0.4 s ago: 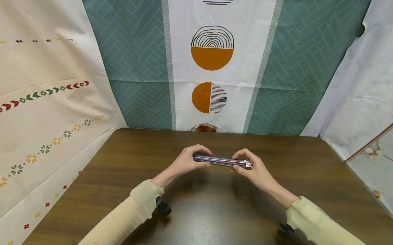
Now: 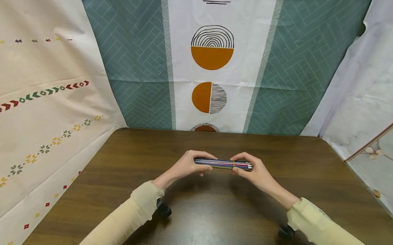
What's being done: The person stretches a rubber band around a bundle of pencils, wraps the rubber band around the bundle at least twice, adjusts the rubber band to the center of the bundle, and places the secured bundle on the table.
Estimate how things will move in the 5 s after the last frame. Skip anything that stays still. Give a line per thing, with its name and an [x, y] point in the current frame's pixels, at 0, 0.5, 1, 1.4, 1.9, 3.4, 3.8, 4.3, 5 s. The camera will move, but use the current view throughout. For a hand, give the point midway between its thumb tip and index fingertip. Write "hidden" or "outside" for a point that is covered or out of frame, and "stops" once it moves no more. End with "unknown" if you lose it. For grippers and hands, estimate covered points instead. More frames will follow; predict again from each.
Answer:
yellow rubber band: [234, 165] [235, 165] [233, 167] [233, 166] [229, 166] [227, 168] [229, 167] [228, 168] [224, 159]
left hand: [213, 165] [215, 167] [218, 168] [219, 168] [220, 169] [219, 170] [217, 168] [218, 170] [212, 162]
right hand: [230, 166] [233, 166] [233, 169] [232, 168] [229, 168] [227, 170] [229, 169] [226, 170] [236, 161]

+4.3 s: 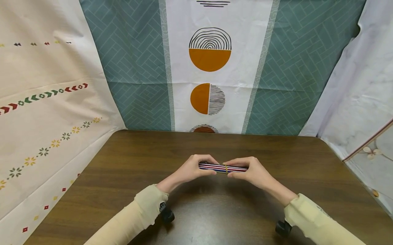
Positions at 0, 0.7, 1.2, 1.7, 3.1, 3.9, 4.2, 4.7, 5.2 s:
bundle of striped pencils: [222, 168] [222, 160] [221, 157] [224, 158] [222, 154] [223, 151] [223, 155] stops
yellow rubber band: [227, 169] [222, 160] [223, 157] [228, 159] [222, 154] [223, 151] [223, 155] stops
left hand: [216, 171] [210, 162] [205, 159] [208, 158] [203, 154] [204, 150] [204, 153] stops
right hand: [224, 171] [235, 161] [241, 157] [233, 161] [239, 155] [239, 152] [239, 155] [239, 158] [240, 158]

